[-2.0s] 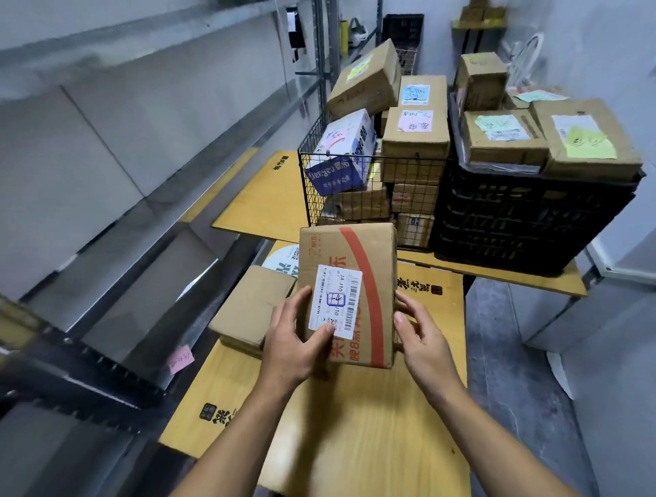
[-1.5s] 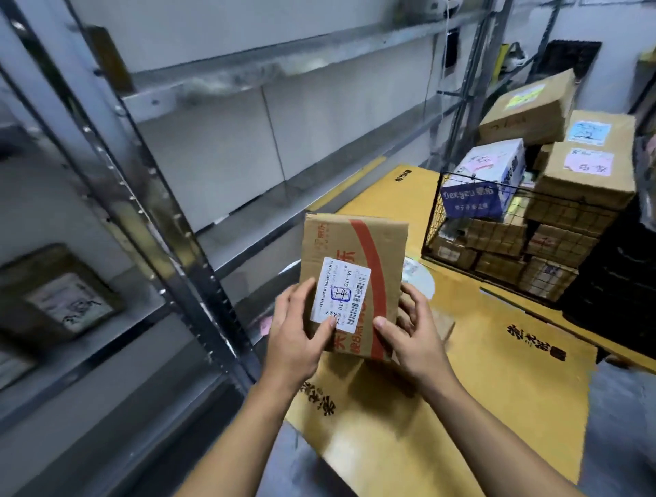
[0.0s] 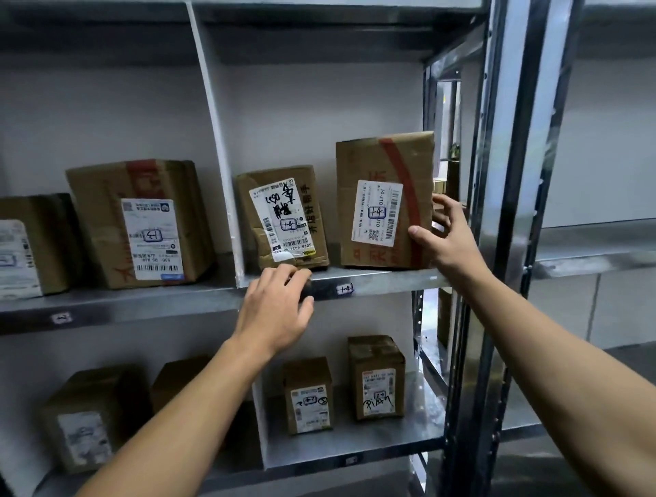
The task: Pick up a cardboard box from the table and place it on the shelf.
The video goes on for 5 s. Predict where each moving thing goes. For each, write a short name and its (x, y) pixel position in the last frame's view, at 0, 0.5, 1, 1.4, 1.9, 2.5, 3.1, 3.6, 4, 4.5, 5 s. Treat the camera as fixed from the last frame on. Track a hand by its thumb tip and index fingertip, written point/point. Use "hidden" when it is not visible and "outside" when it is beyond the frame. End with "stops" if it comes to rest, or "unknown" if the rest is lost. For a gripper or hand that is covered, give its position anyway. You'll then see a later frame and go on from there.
left hand: (311, 296)/(306, 271) (312, 297)/(305, 277) (314, 303)/(308, 279) (367, 379)/(365, 354) outside outside outside outside outside outside outside
right hand: (409, 227)/(429, 196) (403, 222)/(418, 198) (418, 242)/(428, 222) (436, 369)/(445, 346) outside outside outside outside outside outside outside

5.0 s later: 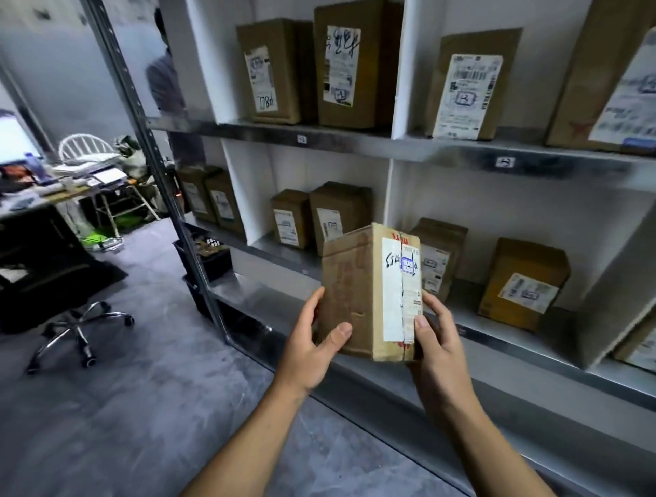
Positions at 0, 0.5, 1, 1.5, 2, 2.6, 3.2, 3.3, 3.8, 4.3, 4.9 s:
small cardboard box with red lettering: (371, 293) (270, 257) (161, 221) (129, 183) (142, 94) (164, 71) (176, 81) (176, 82) (163, 81) hidden hidden
left hand: (352, 325)/(327, 286) (260, 288)/(240, 257) (158, 252)/(157, 234) (135, 214)/(131, 192) (139, 119)/(137, 100) (161, 116)/(166, 101) (161, 117)/(167, 104) (160, 118)/(165, 105) (165, 137)/(171, 123) (240, 203)/(262, 188) (401, 430)/(448, 425)
right hand: (414, 314)/(414, 292) (308, 270)/(310, 253) (184, 250)/(206, 221) (147, 214)/(166, 190) (155, 117)/(176, 102) (179, 87)/(196, 74) (191, 97)/(207, 79) (191, 96)/(207, 81) (188, 141)/(197, 130) (266, 229)/(285, 223) outside

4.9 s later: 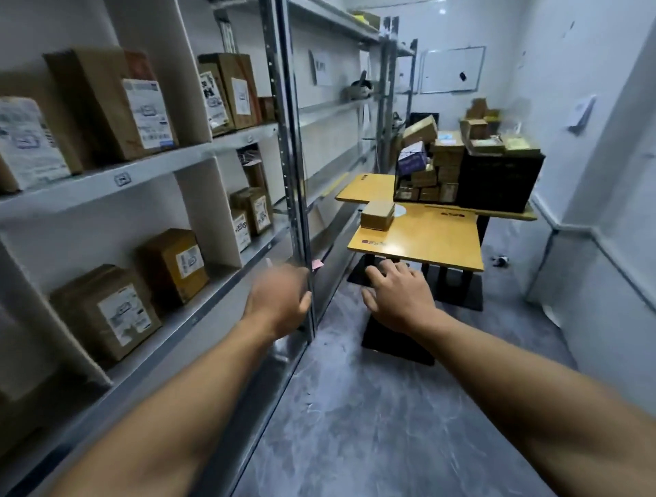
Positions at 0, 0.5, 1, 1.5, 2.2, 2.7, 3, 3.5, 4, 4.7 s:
plain cardboard box with white and blue label: (377, 214) (377, 214) (377, 214) (377, 214) (379, 212) (380, 211) (387, 194) (400, 190) (372, 196) (286, 235)
left hand: (310, 290)/(307, 269) (339, 241)/(338, 229) (361, 220)/(360, 211) (380, 206)/(377, 201) (371, 208)/(369, 206) (375, 202)/(373, 198) (379, 188)/(372, 186) (394, 185)/(393, 183) (377, 193)/(363, 192) (302, 241)/(281, 236)
right hand: (361, 289)/(369, 272) (376, 244)/(384, 237) (395, 225)/(401, 222) (405, 209)/(409, 208) (385, 209)/(388, 208) (385, 206)/(389, 207) (397, 192)/(399, 188) (407, 187)/(405, 186) (390, 193)/(389, 184) (311, 230)/(302, 216)

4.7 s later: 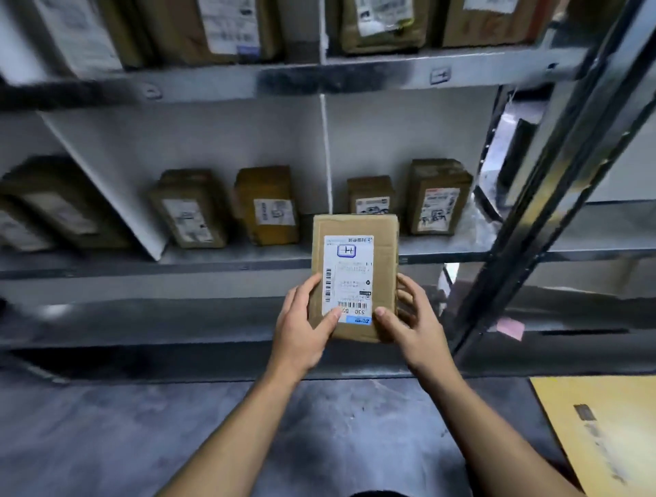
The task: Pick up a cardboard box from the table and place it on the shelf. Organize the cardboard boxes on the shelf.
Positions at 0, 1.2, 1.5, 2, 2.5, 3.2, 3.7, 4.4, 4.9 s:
plain cardboard box with white and blue label: (355, 277) outside outside outside outside outside outside stops
left hand: (339, 311)/(320, 275) outside outside outside outside outside outside outside outside
right hand: (373, 310)/(392, 275) outside outside outside outside outside outside outside outside

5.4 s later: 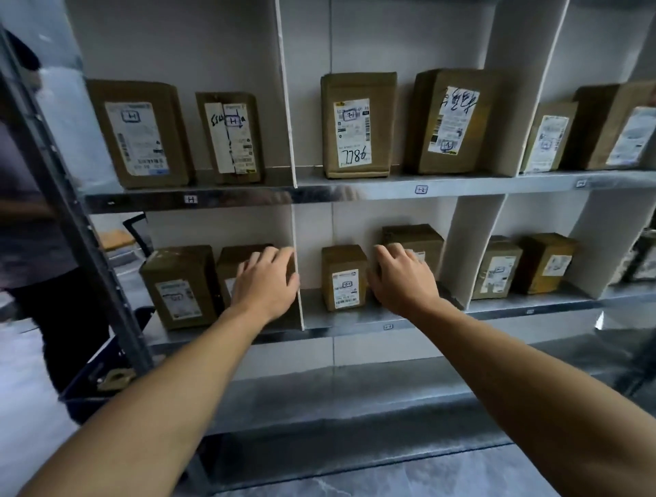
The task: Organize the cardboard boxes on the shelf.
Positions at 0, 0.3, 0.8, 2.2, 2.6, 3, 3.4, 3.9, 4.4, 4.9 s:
left hand: (297, 268)/(291, 245) (260, 233)/(251, 205) (159, 144)/(143, 114) (121, 104)/(113, 76) (131, 84)/(120, 55) (207, 97)/(202, 64) (218, 109)/(217, 85) (218, 109)/(216, 86) (143, 79)/(135, 46) (121, 102)/(114, 73)
right hand: (370, 268)/(376, 255) (328, 229)/(335, 206) (211, 137)/(213, 106) (146, 101)/(142, 76) (176, 82)/(177, 53) (233, 97)/(236, 77) (237, 109)/(238, 90) (237, 111)/(238, 90) (181, 94)/(178, 62) (148, 108)/(146, 77)

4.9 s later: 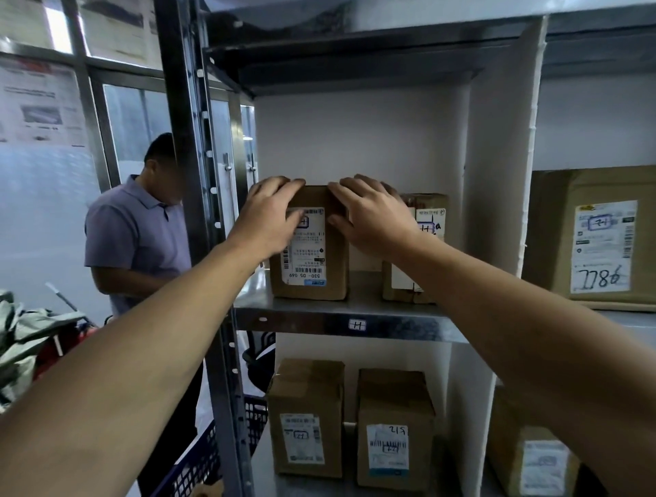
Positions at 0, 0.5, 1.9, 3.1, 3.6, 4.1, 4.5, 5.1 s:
cardboard box with handwritten number 7786: (597, 238) (597, 238) (605, 241) (587, 238) stops
left hand: (299, 208)/(297, 177) (342, 208)/(336, 173) (595, 195)/(583, 155) (593, 193)/(581, 154) outside outside outside outside
right hand: (330, 215)/(332, 180) (397, 214)/(404, 181) (647, 202)/(652, 158) (639, 200)/(644, 158) outside outside outside outside

